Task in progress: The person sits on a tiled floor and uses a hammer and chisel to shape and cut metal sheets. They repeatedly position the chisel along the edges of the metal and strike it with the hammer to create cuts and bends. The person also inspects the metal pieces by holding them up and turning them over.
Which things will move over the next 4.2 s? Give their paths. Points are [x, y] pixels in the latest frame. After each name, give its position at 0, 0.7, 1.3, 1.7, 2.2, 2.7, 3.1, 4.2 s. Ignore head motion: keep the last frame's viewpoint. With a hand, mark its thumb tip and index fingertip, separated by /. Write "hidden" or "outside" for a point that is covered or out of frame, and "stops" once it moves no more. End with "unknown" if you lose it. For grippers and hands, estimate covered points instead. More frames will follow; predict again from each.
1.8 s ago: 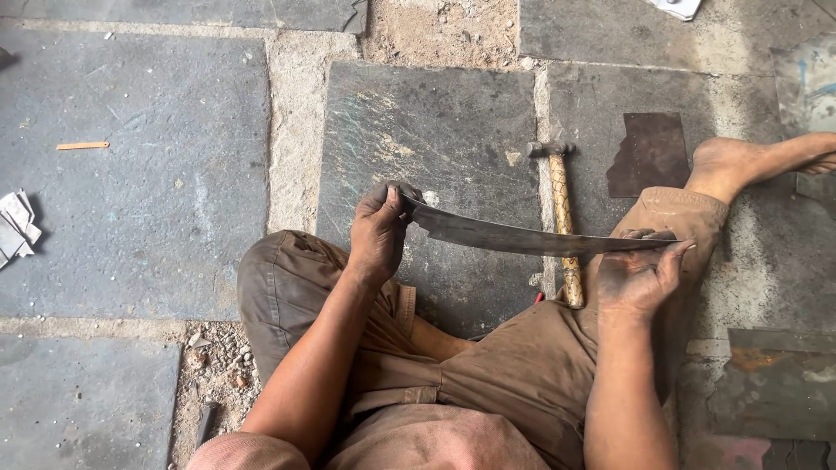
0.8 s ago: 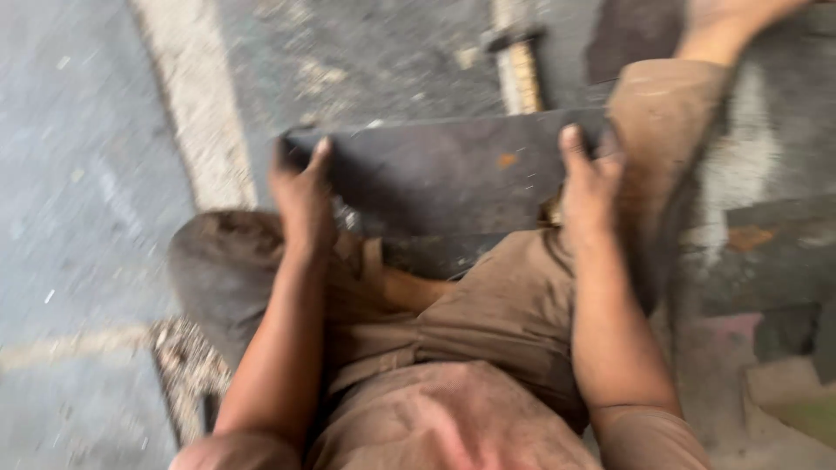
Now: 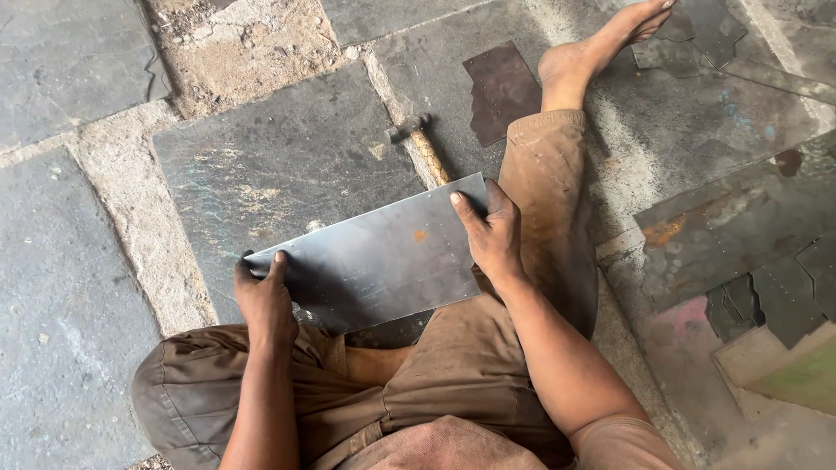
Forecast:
long dark metal sheet with a rust spot: [372, 258] [391, 236] [378, 230] [356, 197] [338, 185] [408, 199] [369, 196] [369, 197]
left hand: [279, 255]/[258, 251] [268, 238]/[232, 226] [284, 237]/[266, 212] [256, 266]/[266, 259] [358, 289]/[339, 268] [311, 267]/[315, 258] [267, 260]/[275, 249] [260, 253]/[267, 245]
right hand: [454, 195]/[460, 202] [474, 219]/[494, 187] [457, 208]/[495, 167] [454, 189]/[504, 150] [431, 202]/[448, 175] [437, 203]/[474, 161] [430, 208]/[474, 158] [429, 203]/[467, 164]

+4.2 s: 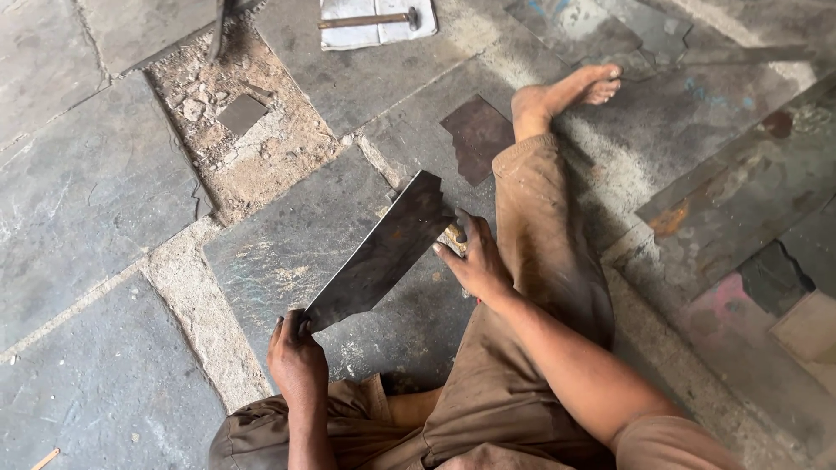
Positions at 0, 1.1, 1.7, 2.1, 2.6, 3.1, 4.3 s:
right hand: [435, 248]/[461, 206] [442, 240]/[452, 224] [457, 227]/[461, 219] [451, 234]/[457, 220] stops

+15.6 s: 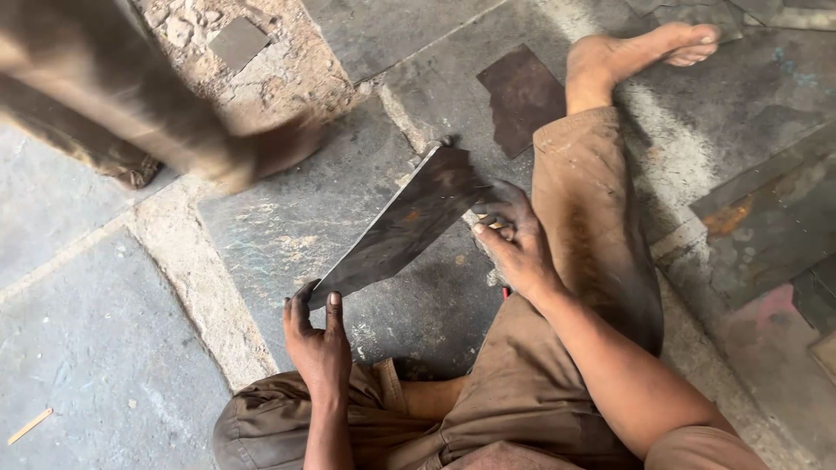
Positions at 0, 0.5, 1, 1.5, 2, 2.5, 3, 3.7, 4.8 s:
long dark metal sheet with a rust spot: [402, 225] [399, 222] [404, 212] [456, 235] [469, 233] [460, 239] [461, 230] [466, 221] outside
left hand: [336, 295]/[316, 284] [334, 294]/[311, 283] [361, 301]/[315, 276] [429, 334]/[369, 291] [440, 345]/[372, 304] [460, 355]/[379, 321] [465, 355]/[381, 314] [490, 381]/[466, 323] [501, 370]/[486, 330]
right hand: [477, 230]/[493, 185] [480, 238]/[498, 183] [487, 231]/[519, 173] [502, 215]/[536, 169] [497, 218]/[558, 144] [500, 226]/[548, 168] [474, 221]/[488, 196] [460, 246]/[465, 222] [607, 203]/[620, 194]

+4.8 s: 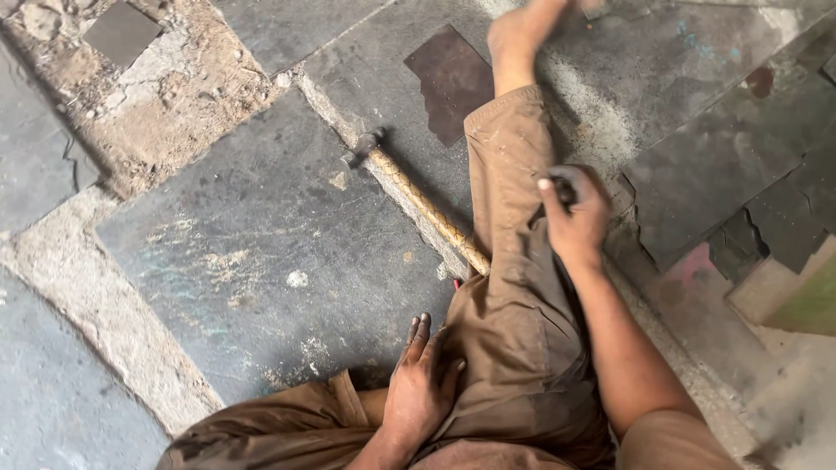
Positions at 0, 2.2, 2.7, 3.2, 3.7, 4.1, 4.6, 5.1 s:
notched metal sheet with blue paint marks: hidden [588, 83] [681, 10] [347, 83] [242, 181] [302, 191] [318, 209] [328, 206]
left hand: [459, 363]/[440, 325] [375, 304]/[358, 308] [386, 288]/[372, 294] [341, 256]/[325, 231] [199, 273]/[184, 269] [222, 269]/[212, 255] [283, 278]/[237, 280] [289, 273]/[254, 274]
right hand: [544, 184]/[555, 174] [589, 94]/[638, 88] [680, 97]/[694, 88] [391, 225]/[394, 226] [396, 176]/[417, 125] [395, 192]/[401, 151] [391, 209]/[397, 181] [397, 207]/[414, 179]

